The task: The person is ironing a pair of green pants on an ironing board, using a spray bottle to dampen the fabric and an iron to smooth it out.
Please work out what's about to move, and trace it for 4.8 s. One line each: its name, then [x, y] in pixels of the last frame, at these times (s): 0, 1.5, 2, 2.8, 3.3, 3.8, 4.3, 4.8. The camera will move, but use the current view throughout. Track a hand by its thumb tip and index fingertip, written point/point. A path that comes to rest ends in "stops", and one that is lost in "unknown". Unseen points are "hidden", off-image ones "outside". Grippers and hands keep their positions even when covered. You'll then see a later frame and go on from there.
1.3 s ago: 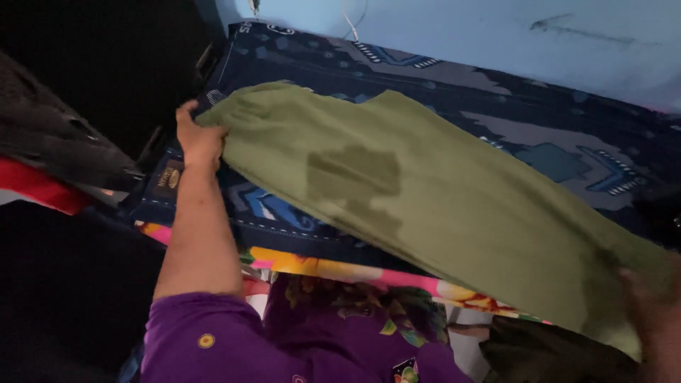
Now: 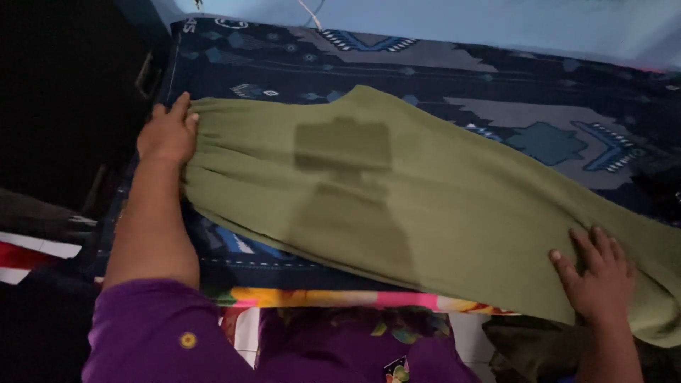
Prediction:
green pants: [410, 191] [406, 195] [398, 196] [396, 192] [372, 198] stops
black and chrome iron: hidden hidden hidden [339, 175] [289, 155] [291, 159] [285, 158] [327, 145]
left hand: [195, 113]/[187, 94] [189, 125]/[182, 106] [187, 122]/[182, 102] [203, 123]/[180, 125] [199, 121]/[181, 127] stops

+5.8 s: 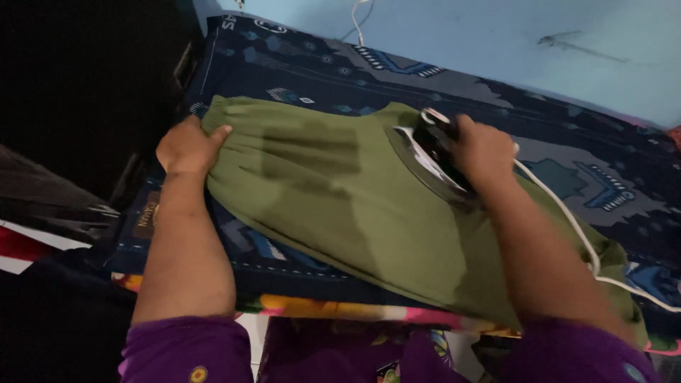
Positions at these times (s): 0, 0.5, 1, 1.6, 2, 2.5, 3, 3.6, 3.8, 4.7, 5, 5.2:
black and chrome iron: [438, 155] [431, 137] [446, 160] [377, 204] [377, 208] [366, 213] [323, 222] [300, 202] [329, 217] [366, 207] [342, 180] [327, 175]
right hand: [454, 144]/[466, 135] [446, 124]/[458, 116] [459, 147]/[472, 135] [396, 196]/[403, 178] [398, 197]/[398, 178] [399, 210]/[396, 176] [352, 211]/[352, 201] [321, 190]/[328, 182] [350, 205]/[353, 193] [384, 199]/[392, 176] [349, 164]/[358, 146] [343, 161]/[350, 146]

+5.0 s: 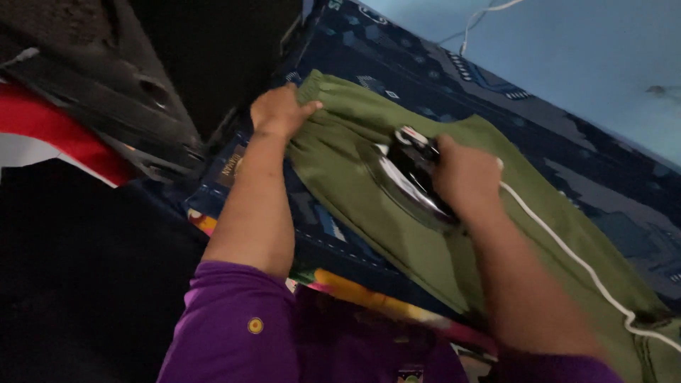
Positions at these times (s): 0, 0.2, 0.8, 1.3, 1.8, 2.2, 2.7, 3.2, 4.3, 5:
green pants: [452, 223] [453, 225] [452, 226] [449, 220] [447, 221] [446, 219] [445, 222] [438, 221] [453, 220] [453, 220]
black and chrome iron: [415, 179] [403, 171] [399, 169] [458, 194] [413, 159] [404, 150] [437, 168] [402, 127] [419, 134] [458, 154]
left hand: [319, 103]/[295, 99] [318, 103]/[293, 99] [323, 98]/[293, 99] [320, 101]/[294, 100] [316, 102]/[292, 99] [317, 103]/[293, 100] [318, 103]/[294, 101] [318, 105]/[293, 101] [352, 126]/[338, 99] [352, 125]/[338, 99]
right hand: [428, 165]/[439, 150] [424, 161]/[434, 148] [413, 157]/[423, 141] [483, 183]/[494, 165] [431, 152]/[444, 139] [421, 141]/[434, 131] [453, 155]/[461, 139] [421, 114]/[430, 105] [443, 119]/[448, 115] [480, 139]/[488, 137]

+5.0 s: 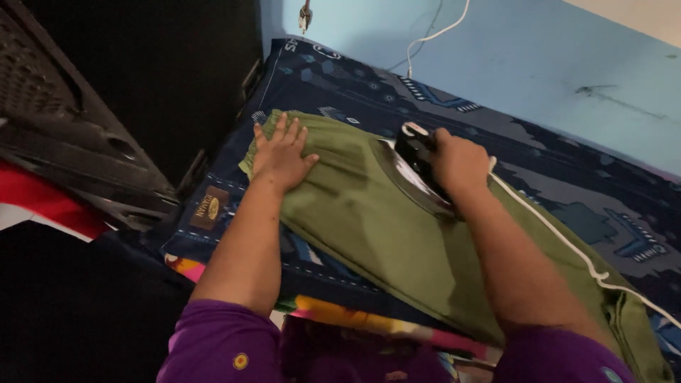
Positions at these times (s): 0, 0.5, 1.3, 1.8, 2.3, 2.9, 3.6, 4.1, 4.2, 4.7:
black and chrome iron: [419, 168] [439, 185] [440, 221] [438, 228] [439, 245] [452, 283] [395, 257] [391, 248] [373, 236] [443, 287]
right hand: [436, 152]/[443, 150] [455, 174]/[466, 167] [457, 212]/[462, 197] [449, 222]/[461, 208] [463, 238]/[463, 220] [480, 282]/[481, 258] [428, 256]/[431, 246] [421, 242]/[417, 230] [403, 231]/[404, 223] [477, 289]/[473, 263]

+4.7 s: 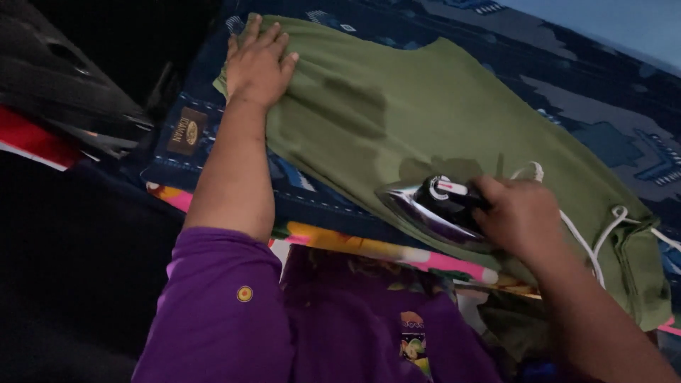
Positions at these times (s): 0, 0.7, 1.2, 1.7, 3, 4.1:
black and chrome iron: [443, 211] [416, 209] [476, 175] [456, 158] [530, 127] [499, 85]
left hand: [294, 54]/[287, 33] [359, 100]/[358, 84] [390, 172]/[370, 135] [403, 92]/[375, 73] [370, 83]/[346, 60] [369, 84]/[345, 59]
right hand: [479, 211]/[478, 185] [447, 203]/[443, 183] [500, 166]/[513, 158] [471, 144]/[480, 136] [546, 111]/[561, 105] [518, 69]/[530, 59]

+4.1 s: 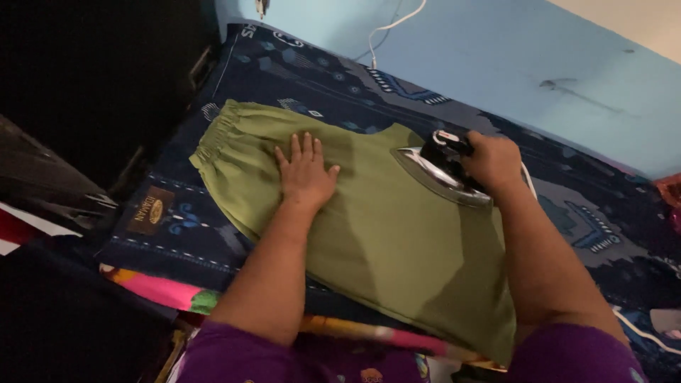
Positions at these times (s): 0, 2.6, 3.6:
black and chrome iron: [449, 168] [437, 153] [437, 153]
clear spray bottle with purple nozzle: [666, 321] [635, 315] [440, 346]
left hand: [336, 166]/[315, 142] [371, 305]/[359, 265] [308, 314]/[297, 275]
right hand: [464, 155]/[473, 148] [651, 310]/[652, 303] [425, 339]/[421, 307]

